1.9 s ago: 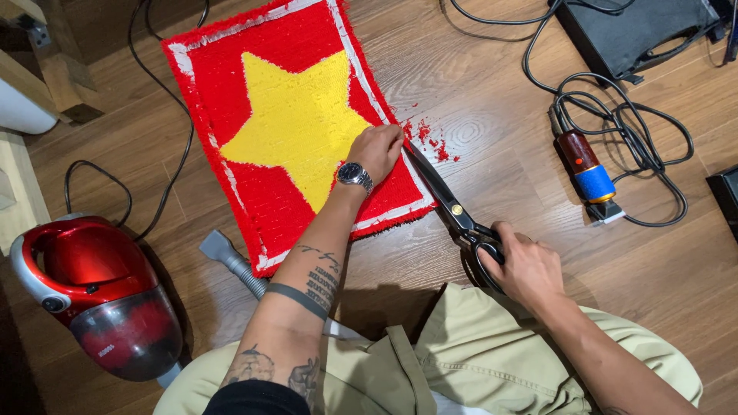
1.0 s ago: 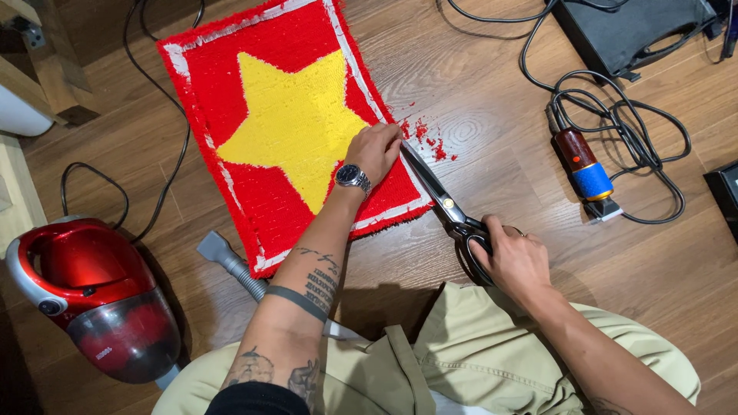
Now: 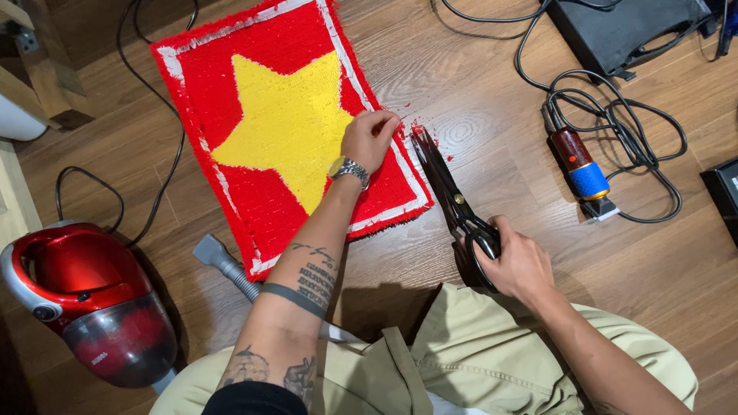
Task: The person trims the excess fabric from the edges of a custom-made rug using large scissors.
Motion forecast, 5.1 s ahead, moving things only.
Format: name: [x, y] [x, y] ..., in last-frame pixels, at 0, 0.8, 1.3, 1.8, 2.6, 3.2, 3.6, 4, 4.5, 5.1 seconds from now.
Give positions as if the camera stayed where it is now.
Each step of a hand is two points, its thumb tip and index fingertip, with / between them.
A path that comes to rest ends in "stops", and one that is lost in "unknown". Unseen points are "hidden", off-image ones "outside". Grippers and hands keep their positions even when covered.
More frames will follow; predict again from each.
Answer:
large black scissors: [460, 203] [450, 205] [447, 203] [451, 201] [440, 203] [448, 201] [450, 205] [444, 209] stops
left hand: [394, 121]/[392, 118] [387, 144]/[389, 130] [388, 145]/[385, 126] [389, 144]/[387, 124] [390, 150]/[373, 113] [390, 149]/[378, 118] [389, 148]/[391, 139] [390, 148]/[381, 118] [389, 150]/[377, 122] [420, 206]/[383, 133]
right hand: [471, 241]/[493, 224] [466, 245]/[486, 224] [465, 241]/[483, 221] [466, 241]/[485, 222] [456, 242]/[475, 223] [463, 240]/[479, 222] [464, 245]/[483, 225] [458, 248]/[478, 228] [454, 238]/[474, 219] [456, 242]/[477, 222]

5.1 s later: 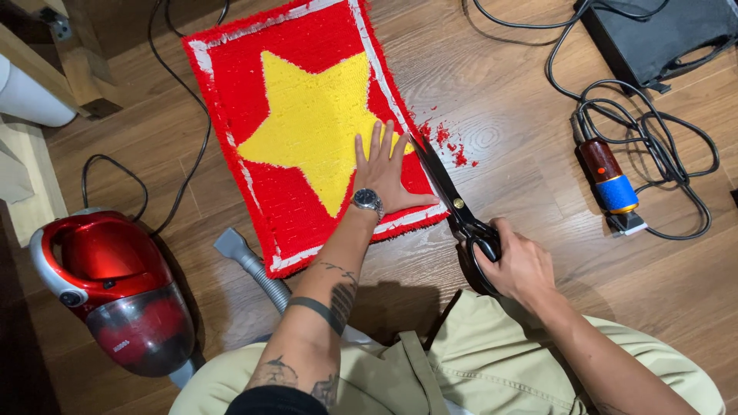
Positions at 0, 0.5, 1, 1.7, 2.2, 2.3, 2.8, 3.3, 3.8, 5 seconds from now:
large black scissors: [459, 205] [454, 202] [452, 204] [452, 203] [452, 206] [453, 206] [469, 218] [463, 221] [463, 220] [462, 214]
red rug with yellow star: [315, 127] [319, 130] [321, 132] [322, 133] [324, 136] [323, 137] [325, 147] [322, 148] [322, 147] [319, 138]
left hand: [436, 207]/[401, 132] [441, 212]/[402, 136] [439, 214]/[403, 136] [440, 216]/[404, 138] [438, 219]/[409, 138] [437, 221]/[409, 140] [444, 224]/[411, 147] [444, 225]/[409, 147] [443, 224]/[409, 147] [419, 176]/[394, 118]
right hand: [472, 245]/[494, 226] [467, 241]/[487, 223] [467, 241]/[487, 226] [467, 241]/[483, 226] [467, 245]/[483, 231] [467, 245]/[482, 232] [485, 260]/[502, 238] [481, 261]/[495, 243] [481, 260]/[495, 245] [480, 253]/[497, 233]

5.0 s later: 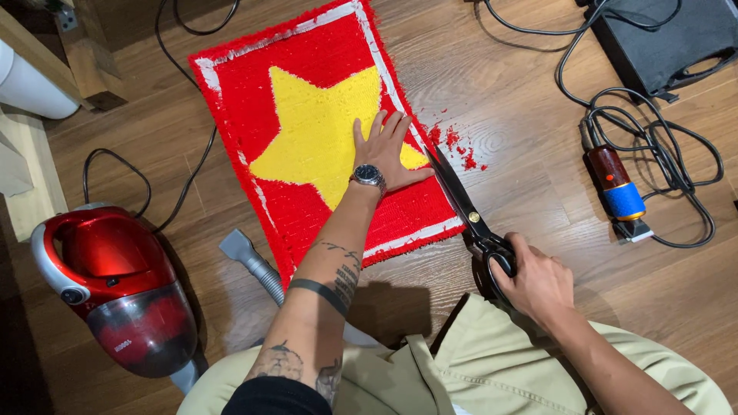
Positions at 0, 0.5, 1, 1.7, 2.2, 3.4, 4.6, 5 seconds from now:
large black scissors: [474, 219] [472, 215] [480, 213] [475, 216] [467, 213] [465, 207] [471, 204] [461, 205]
left hand: [431, 179]/[406, 118] [433, 178]/[407, 117] [426, 155]/[412, 119] [424, 130]/[421, 127] [426, 128]/[421, 129] [409, 129]/[418, 122] [418, 132]/[420, 127] [418, 112]/[418, 114]
right hand: [492, 260]/[509, 240] [487, 257]/[503, 238] [496, 256]/[509, 236] [495, 261]/[508, 239] [489, 254]/[502, 234] [482, 246]/[498, 225] [482, 244]/[500, 227] [478, 245]/[493, 224]

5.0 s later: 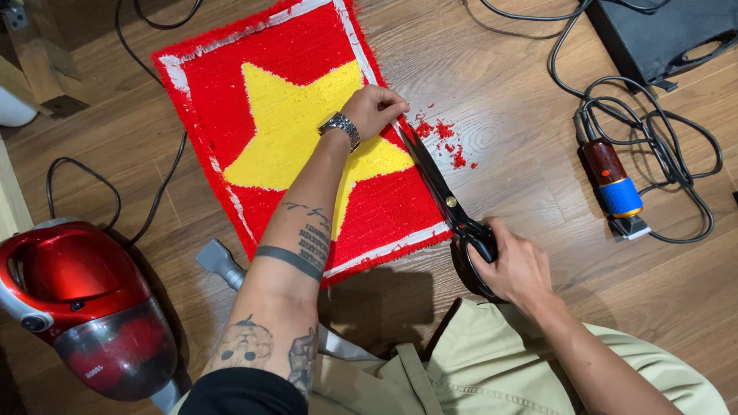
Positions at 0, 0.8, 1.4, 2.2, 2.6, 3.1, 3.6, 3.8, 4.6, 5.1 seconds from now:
large black scissors: [452, 204] [447, 200] [469, 197] [452, 203] [447, 200] [456, 198] [463, 209] [463, 208] [471, 212] [458, 221]
red rug with yellow star: [304, 134] [306, 133] [308, 134] [308, 136] [305, 136] [307, 136] [309, 136] [307, 136] [300, 142] [301, 149]
left hand: [406, 108]/[406, 109] [399, 103]/[400, 105] [408, 138]/[410, 129] [402, 99]/[410, 94] [395, 100]/[403, 94] [394, 110]/[402, 100] [396, 128]/[400, 104] [396, 127]/[395, 108] [393, 142]/[394, 114] [393, 155]/[379, 120]
right hand: [470, 246]/[485, 224] [464, 237]/[478, 219] [478, 238]/[494, 222] [469, 243]/[486, 222] [466, 239]/[481, 220] [465, 240]/[477, 230] [474, 243]/[467, 248] [475, 241]/[465, 247] [478, 253]/[475, 251] [470, 254]/[465, 263]

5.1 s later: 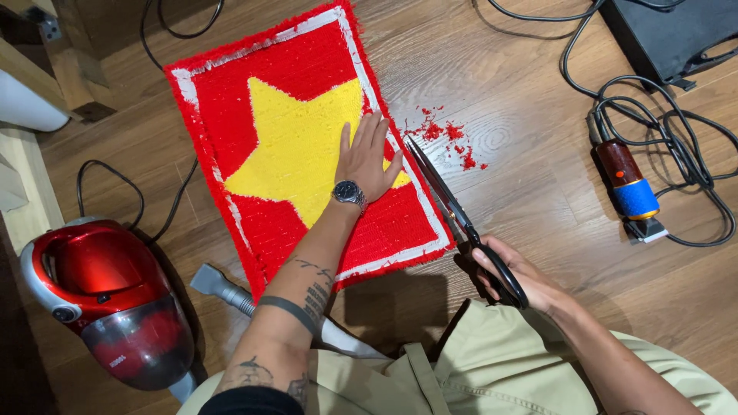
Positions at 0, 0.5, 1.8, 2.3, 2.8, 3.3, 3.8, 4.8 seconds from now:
large black scissors: [462, 219] [462, 219] [451, 219] [453, 218] [440, 213] [436, 210] [450, 207] [443, 207]
right hand: [474, 252]/[470, 261] [473, 250]/[464, 258] [459, 255]/[460, 260] [459, 254]/[467, 252] [449, 256]/[473, 235] [451, 249]/[470, 231] [469, 251]/[483, 228] [460, 248]/[476, 228]

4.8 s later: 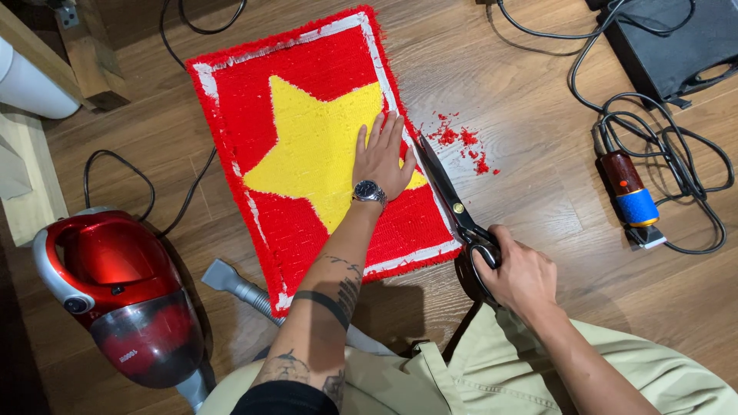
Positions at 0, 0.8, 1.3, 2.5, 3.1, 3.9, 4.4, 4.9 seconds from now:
large black scissors: [459, 211] [451, 207] [458, 215] [448, 205] [462, 204] [452, 204] [448, 199] [452, 197]
left hand: [409, 151]/[399, 117] [410, 151]/[399, 116] [411, 151]/[400, 116] [410, 153]/[399, 118] [409, 137]/[404, 123] [399, 128]/[392, 96] stops
right hand: [476, 251]/[492, 233] [467, 247]/[480, 229] [473, 256]/[488, 237] [463, 243]/[479, 228] [473, 247]/[488, 230] [465, 247]/[482, 228] [461, 239]/[476, 224] [464, 237]/[478, 222]

